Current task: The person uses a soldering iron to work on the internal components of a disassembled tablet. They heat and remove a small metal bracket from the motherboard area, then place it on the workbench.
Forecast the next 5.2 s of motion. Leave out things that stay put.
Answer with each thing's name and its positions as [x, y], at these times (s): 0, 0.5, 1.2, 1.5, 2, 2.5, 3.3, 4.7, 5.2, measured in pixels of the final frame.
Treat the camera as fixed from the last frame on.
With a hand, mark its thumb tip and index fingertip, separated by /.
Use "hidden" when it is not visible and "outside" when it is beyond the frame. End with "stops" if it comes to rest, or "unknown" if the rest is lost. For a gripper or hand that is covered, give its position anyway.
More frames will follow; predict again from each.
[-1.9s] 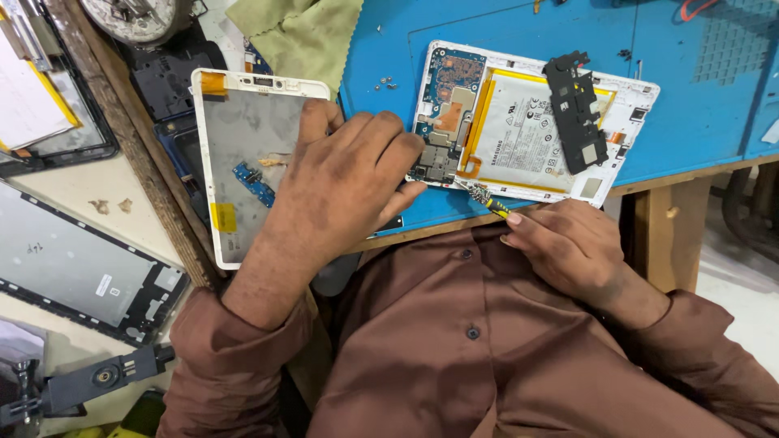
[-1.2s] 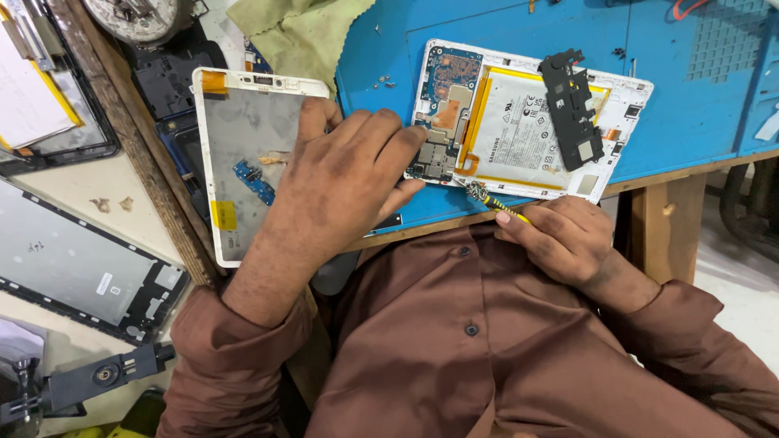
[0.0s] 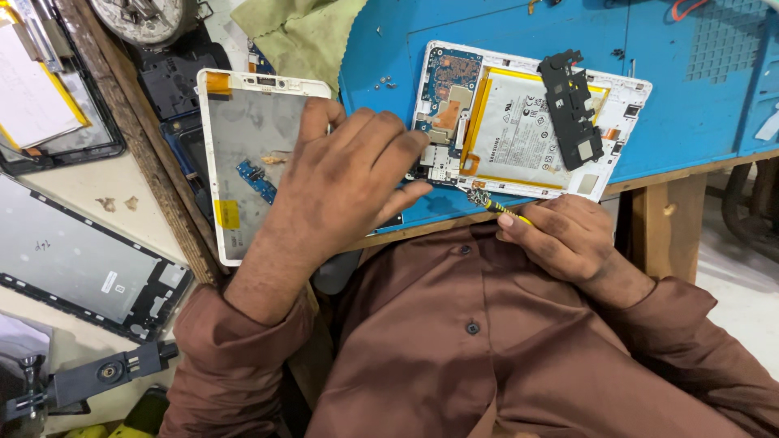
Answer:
yellow and black screwdriver: [505, 212] [505, 213] [521, 197] [532, 174] [537, 165] [494, 118] [496, 110] [490, 118] [482, 119]
small metal bracket with thin arm: [437, 158] [435, 153] [343, 77] [324, 61] [328, 63] [332, 51] [341, 66] [248, 104] [230, 128]
left hand: [427, 192]/[418, 142] [417, 166]/[418, 160] [319, 97]/[302, 109] [289, 96]/[289, 91] [287, 98]/[292, 99] [301, 81]/[305, 72] [309, 85]/[308, 68] [196, 88]/[195, 48] [206, 117]/[191, 102]
right hand: [499, 231]/[502, 218] [504, 233]/[509, 223] [544, 216]/[540, 196] [558, 199]/[546, 177] [561, 190]/[547, 171] [502, 147]/[493, 117] [494, 128]/[485, 95] [492, 128]/[488, 107] [485, 130]/[480, 112]

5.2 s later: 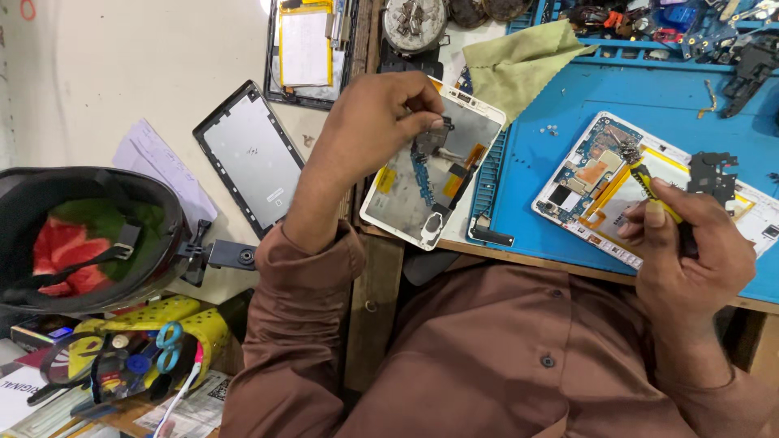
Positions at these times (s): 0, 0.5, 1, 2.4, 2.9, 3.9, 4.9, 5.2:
yellow and black screwdriver: [655, 195] [660, 198] outside outside outside hidden outside outside
small metal bracket with thin arm: [432, 137] [434, 127] [449, 136] stops
long black plastic speaker cover: [712, 183] [712, 183] [712, 183] outside [543, 188] [417, 208] [447, 214] [447, 214]
left hand: [440, 120]/[434, 108] [443, 106]/[443, 90] [470, 86]/[455, 74] [765, 265]/outside [542, 242]/[514, 120] [435, 256]/[393, 156] [591, 328]/[562, 326] [538, 341]/[503, 335]
right hand: [655, 204]/[653, 189] [661, 207]/[663, 190] outside outside outside outside outside outside

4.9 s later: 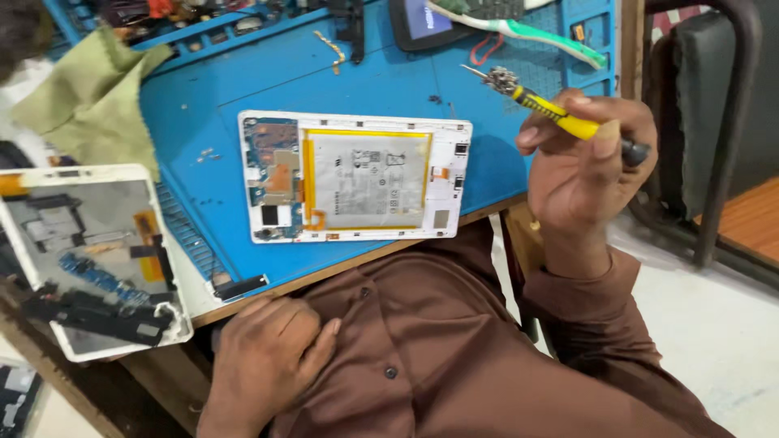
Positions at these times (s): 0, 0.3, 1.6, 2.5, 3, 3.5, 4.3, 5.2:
yellow and black screwdriver: [567, 120] [557, 127] [549, 100] [537, 112] [527, 118] [525, 113] [543, 104] [546, 98]
left hand: [334, 319]/[303, 337] [314, 348]/[279, 364] [294, 297]/[300, 316] [297, 294]/[304, 308] [298, 296]/[314, 312] stops
right hand: [608, 139]/[579, 115] [581, 142]/[563, 113] [572, 126]/[559, 99] [549, 130]/[547, 102] [534, 137]/[524, 104] [537, 134]/[528, 105] [574, 127]/[551, 103] [579, 124]/[566, 111]

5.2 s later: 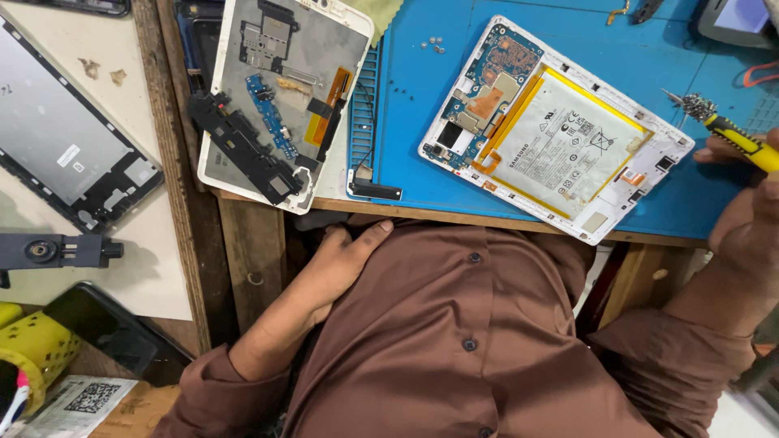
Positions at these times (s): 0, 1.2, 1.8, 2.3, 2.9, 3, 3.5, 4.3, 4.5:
yellow and black screwdriver: [742, 141] [756, 151] [638, 130] [598, 183] [475, 198] [470, 200] [452, 193] [442, 198] [441, 203]
left hand: [384, 223]/[376, 241] [385, 223]/[384, 244] [386, 223]/[379, 248] [389, 234]/[364, 260] [389, 229]/[369, 263] [389, 230]/[371, 268] [389, 230]/[374, 266] stops
right hand: [768, 183]/[754, 164] outside/[771, 154] [651, 146]/[651, 120] [587, 181]/[609, 154] [461, 230]/[462, 210] [454, 232]/[454, 211] [435, 224]/[435, 204] [437, 225]/[429, 215] [436, 225]/[432, 217]

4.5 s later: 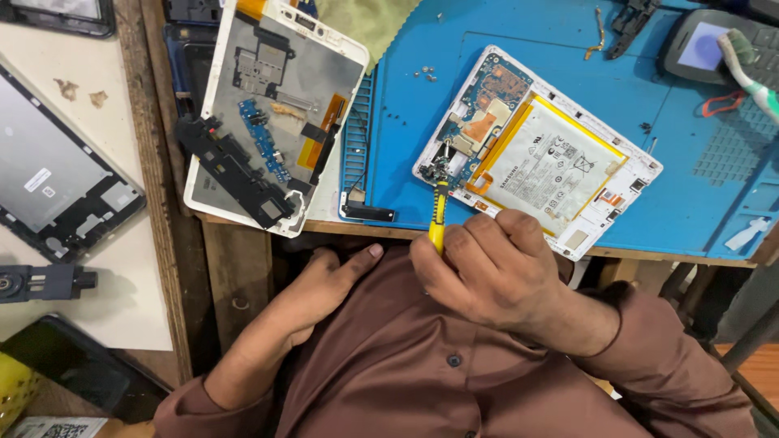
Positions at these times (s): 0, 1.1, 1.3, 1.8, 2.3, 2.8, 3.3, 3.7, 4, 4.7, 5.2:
yellow and black screwdriver: [437, 224] [552, 261] [514, 256] [508, 259] [515, 262] [524, 259] [536, 257] [620, 203] [688, 133] [598, 74] [611, 88]
blue tablet motherboard: [478, 122] [478, 122] [478, 122] [485, 125] [486, 128] [491, 128] [513, 130] [511, 126] [511, 131] [516, 131] [520, 131]
left hand: [375, 249]/[364, 287] [379, 298]/[346, 297] [406, 268]/[409, 248] [427, 200]/[445, 158] [426, 189]/[442, 166] [439, 206]/[453, 178] [469, 221]/[482, 195] [480, 223]/[493, 194] [473, 232]/[492, 195] [472, 234]/[468, 216] [467, 240]/[468, 222]
right hand: [432, 245]/[429, 239] [557, 276]/[558, 261] [518, 275]/[521, 267] [501, 269]/[504, 266] [510, 276]/[516, 274] [519, 275]/[526, 271] [528, 270]/[537, 269] [605, 240]/[622, 215] [658, 176]/[682, 144] [538, 111]/[564, 107] [537, 117]/[573, 115]

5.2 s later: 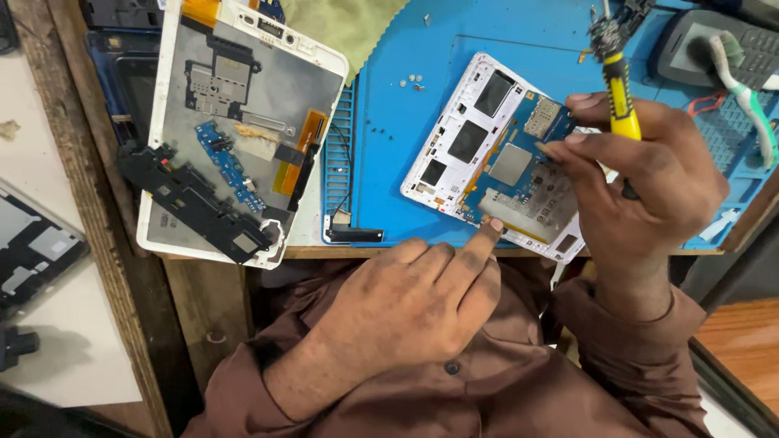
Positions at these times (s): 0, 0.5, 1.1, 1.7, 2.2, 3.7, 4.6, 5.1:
yellow and black screwdriver: [623, 112] [635, 188] [662, 222] [645, 224] [639, 220] [616, 222] stops
blue tablet motherboard: [519, 153] [519, 154] [552, 161] [521, 142] [537, 149] [529, 159] [526, 158] [512, 152]
left hand: [469, 281]/[469, 261] [486, 282]/[488, 255] [514, 258]/[526, 248] [503, 187]/[491, 154] [536, 206]/[527, 159] [534, 196]/[521, 117] [540, 189]/[520, 124] [539, 195]/[495, 125]
right hand: [539, 142]/[581, 142] [556, 202]/[593, 200] [616, 227]/[639, 234] [609, 231]/[634, 239] [600, 229]/[627, 232] [583, 238]/[606, 238] [580, 236]/[604, 240] [585, 231]/[601, 236]

